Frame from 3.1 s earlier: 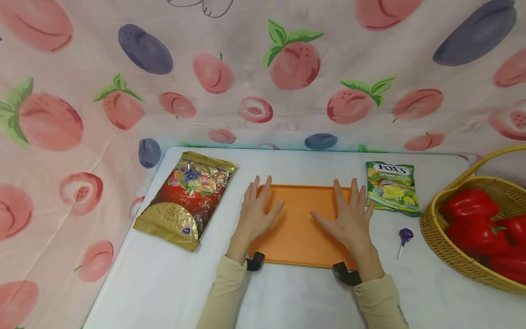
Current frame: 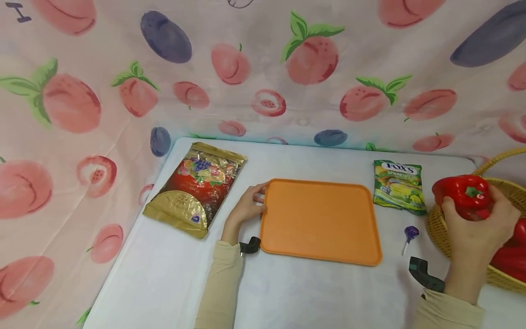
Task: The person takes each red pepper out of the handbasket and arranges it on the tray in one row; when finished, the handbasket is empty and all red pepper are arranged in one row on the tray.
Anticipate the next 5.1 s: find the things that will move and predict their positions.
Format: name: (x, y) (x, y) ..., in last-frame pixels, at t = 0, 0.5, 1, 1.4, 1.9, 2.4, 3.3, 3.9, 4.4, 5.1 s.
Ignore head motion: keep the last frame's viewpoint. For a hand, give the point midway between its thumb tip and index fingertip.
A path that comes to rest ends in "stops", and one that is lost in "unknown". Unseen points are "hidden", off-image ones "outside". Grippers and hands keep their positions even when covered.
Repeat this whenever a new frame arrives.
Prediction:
red bell pepper: (463, 196) (395, 177) (334, 176) (301, 181) (284, 184) stops
right hand: (471, 189) (400, 177) (338, 178) (304, 182) (287, 184) (286, 182) (422, 178) (498, 204) (498, 203) (485, 205)

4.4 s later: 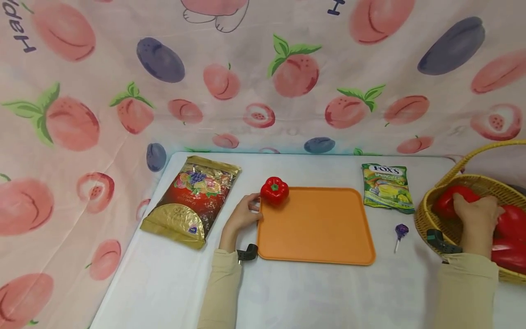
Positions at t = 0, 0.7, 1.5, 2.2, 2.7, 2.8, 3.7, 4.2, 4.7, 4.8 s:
red bell pepper: (457, 200) (453, 201) (457, 188) (394, 169) (350, 173) (345, 174) (305, 191) (301, 195) stops
right hand: (476, 197) (464, 200) (467, 188) (402, 172) (359, 173) (352, 174) (309, 191) (305, 194) stops

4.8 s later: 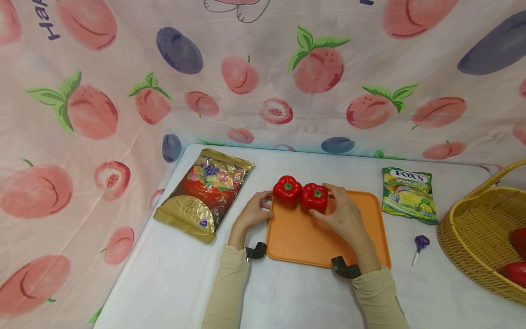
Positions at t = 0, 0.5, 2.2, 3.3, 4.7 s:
red bell pepper: (519, 241) (519, 241) hidden hidden (435, 193)
right hand: (318, 198) (333, 193) unknown

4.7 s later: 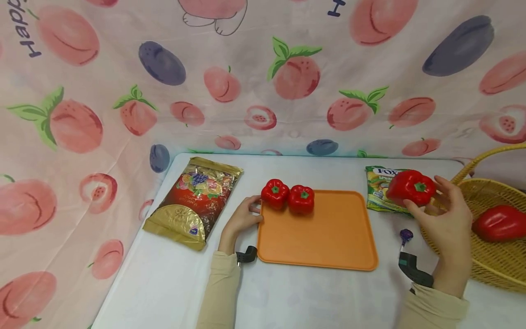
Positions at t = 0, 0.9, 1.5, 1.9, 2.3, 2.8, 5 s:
red bell pepper: (411, 188) (334, 197) (330, 198) stops
right hand: (422, 188) (339, 196) (333, 198) (331, 198) (334, 194) (368, 186) unknown

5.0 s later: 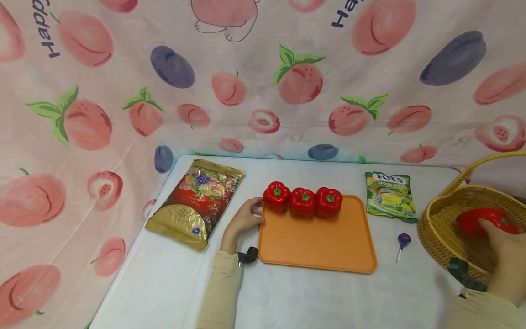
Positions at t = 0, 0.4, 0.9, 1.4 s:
long red bell pepper: hidden (464, 203) (414, 191) (360, 200)

